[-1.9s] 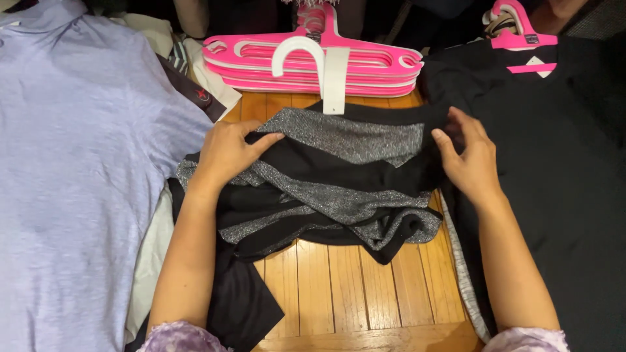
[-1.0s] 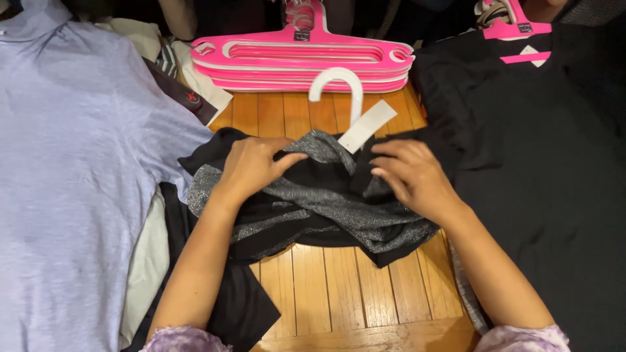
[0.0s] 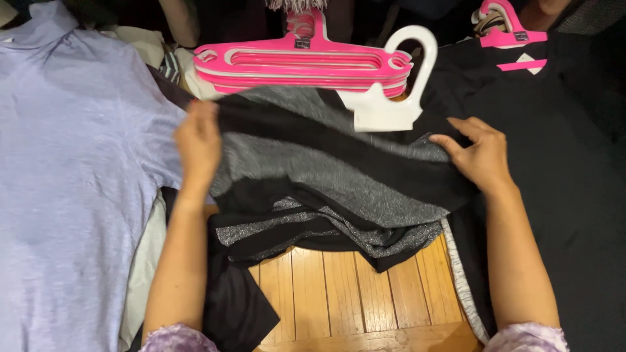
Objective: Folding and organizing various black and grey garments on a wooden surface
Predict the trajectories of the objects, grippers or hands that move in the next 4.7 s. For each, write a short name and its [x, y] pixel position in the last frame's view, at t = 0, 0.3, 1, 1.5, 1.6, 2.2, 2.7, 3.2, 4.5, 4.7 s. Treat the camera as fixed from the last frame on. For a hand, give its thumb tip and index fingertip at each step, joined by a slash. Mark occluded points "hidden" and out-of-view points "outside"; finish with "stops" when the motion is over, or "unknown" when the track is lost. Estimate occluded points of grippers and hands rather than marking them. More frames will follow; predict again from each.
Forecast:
black and grey striped sweater: [328, 176] [324, 183] [317, 199] [323, 193] [324, 188] [322, 185] [324, 196] [322, 196] [310, 182] [308, 185]
white plastic hanger: [399, 101] [398, 107] [354, 139] [346, 122] [333, 108] [329, 95] [363, 124] [358, 123] [353, 83] [321, 92]
left hand: [210, 105]/[217, 105] [244, 165]/[246, 166] [300, 138]/[304, 133] [269, 137]/[256, 128] [256, 128]/[241, 120] [247, 124]/[238, 114] [274, 139]/[268, 127] [275, 136]/[272, 125] [206, 162]/[178, 173] [206, 172]/[181, 167]
right hand: [433, 135]/[445, 119] [426, 139]/[438, 122] [391, 160]/[395, 144] [408, 144]/[420, 115] [433, 135]/[452, 101] [449, 127]/[465, 103] [414, 136]/[419, 117] [401, 148]/[408, 124] [404, 102]/[408, 88] [375, 106]/[380, 92]

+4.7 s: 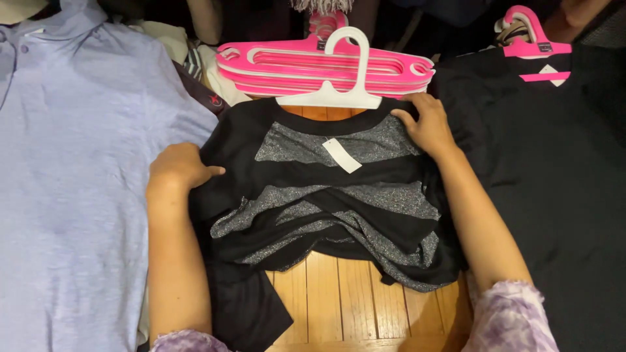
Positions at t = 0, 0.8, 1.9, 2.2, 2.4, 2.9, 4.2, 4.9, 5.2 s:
black and grey striped sweater: [323, 188] [329, 182] [321, 181] [327, 177] [330, 175] [334, 172] [322, 262] [330, 229] [325, 225]
white plastic hanger: [340, 96] [341, 110] stops
left hand: [223, 170]/[198, 164] [295, 222]/[297, 192] [225, 173]/[224, 149] [141, 167]/[153, 136] [134, 162]/[151, 134] [118, 145]/[132, 122] [220, 337]/outside [329, 187]/[328, 176] [412, 152]/[417, 125]
right hand: [395, 111]/[400, 98] [400, 245]/[396, 232] [445, 165]/[444, 159] [507, 136]/[509, 134] [484, 183]/[489, 161] [568, 151]/[577, 124] [473, 348]/[456, 329] [500, 195]/[507, 187] [467, 204]/[480, 168]

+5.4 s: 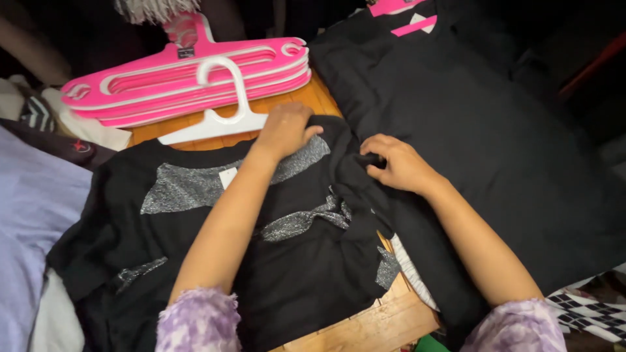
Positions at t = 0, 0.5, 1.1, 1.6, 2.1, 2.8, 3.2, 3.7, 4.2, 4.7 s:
black and grey striped sweater: [249, 230] [239, 204] [248, 201] [252, 200] [239, 224] [230, 222] [240, 226] [234, 229] [237, 225] [240, 225]
white plastic hanger: [223, 123] [193, 101] [209, 114] stops
left hand: [321, 129]/[311, 115] [301, 84]/[279, 77] [371, 156]/[398, 133] [394, 167]/[381, 170] [328, 110]/[333, 120] [334, 136]/[334, 135] [235, 130]/[231, 125] [97, 190]/[89, 182] [120, 202]/[115, 200] [127, 189]/[115, 187]
right hand: [367, 168]/[359, 155] [501, 111]/[500, 111] [553, 120]/[564, 120] [560, 140]/[574, 139] [369, 112]/[366, 98] [430, 120]/[443, 114] [262, 155]/[258, 140] [198, 204]/[194, 192] [150, 175]/[155, 145] [131, 179]/[121, 148]

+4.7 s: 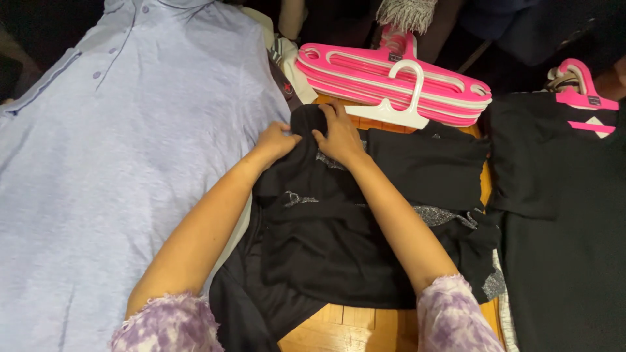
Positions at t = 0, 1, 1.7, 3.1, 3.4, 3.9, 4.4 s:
black and grey striped sweater: [367, 210] [374, 207] [373, 211] [387, 213] stops
white plastic hanger: [393, 113] [425, 114] [414, 121] stops
left hand: [303, 137]/[287, 130] [305, 144]/[284, 148] [292, 78]/[290, 60] [317, 112]/[312, 111] [311, 124]/[311, 114] [333, 193]/[341, 189] [326, 156]/[318, 153]
right hand: [313, 131]/[320, 105] [346, 107]/[362, 99] [328, 81]/[325, 65] [482, 162]/[492, 158] [462, 177]/[475, 167] [468, 167]/[476, 169] [470, 187]/[481, 179]

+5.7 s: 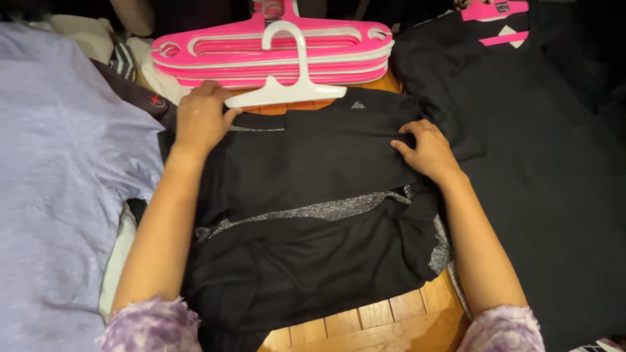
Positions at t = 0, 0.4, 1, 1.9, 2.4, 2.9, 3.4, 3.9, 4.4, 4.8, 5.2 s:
black and grey striped sweater: [313, 205] [312, 207] [302, 209] [292, 208] [300, 186] [304, 186] [292, 182] [439, 160] [537, 125] [482, 117] [484, 106]
white plastic hanger: [289, 92] [292, 86] [291, 94] [291, 94] [291, 94] [292, 90] [280, 85] [426, 50] [537, 22] [501, 16] [493, 5]
left hand: [237, 110]/[230, 98] [226, 107]/[216, 97] [284, 224]/[265, 216] [187, 215]/[181, 220] [201, 132]/[195, 116] [240, 113]/[220, 99] [224, 112]/[209, 105] [336, 73]/[317, 67] [466, 40]/[449, 38] [446, 28]/[436, 23] [438, 19]/[431, 13]
right hand: [394, 143]/[400, 132] [397, 142]/[400, 131] [366, 223]/[363, 200] [427, 191]/[422, 188] [402, 144]/[410, 115] [390, 185]/[418, 172] [389, 154]/[403, 123] [599, 156]/[621, 128] outside [596, 109]/[620, 96] [599, 106]/[618, 94]

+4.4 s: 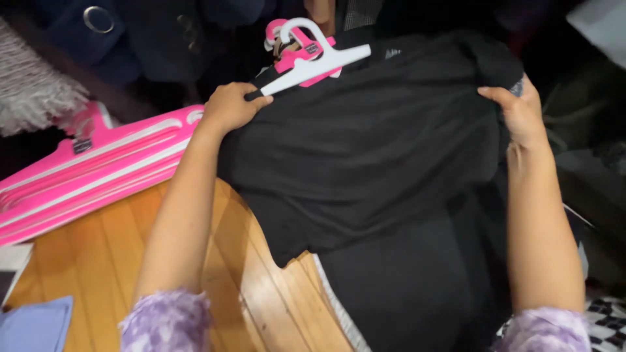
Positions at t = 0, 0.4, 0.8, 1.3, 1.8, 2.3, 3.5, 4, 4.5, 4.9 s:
black and grey striped sweater: [367, 147] [338, 145] [336, 135] [337, 131] [332, 134] [346, 135] [337, 126] [336, 130] [350, 155] [362, 175]
white plastic hanger: [318, 66] [309, 59] [298, 51] [301, 57] [301, 57] [314, 72] [300, 58] stops
left hand: [271, 98]/[262, 97] [270, 82]/[261, 80] [260, 77]/[252, 74] [280, 111]/[253, 96] [266, 136]/[260, 120] [346, 139]/[333, 147] [342, 173]/[342, 139] [348, 195]/[346, 195] [373, 283]/[376, 261] [401, 324]/[400, 315]
right hand: [480, 90]/[494, 64] [425, 105]/[434, 89] [427, 100]/[433, 88] [382, 116]/[380, 108] [384, 116]/[381, 111] [379, 120]/[390, 106] [404, 104]/[416, 93] [397, 110]/[411, 105] [455, 169]/[470, 165] [511, 164]/[533, 161]

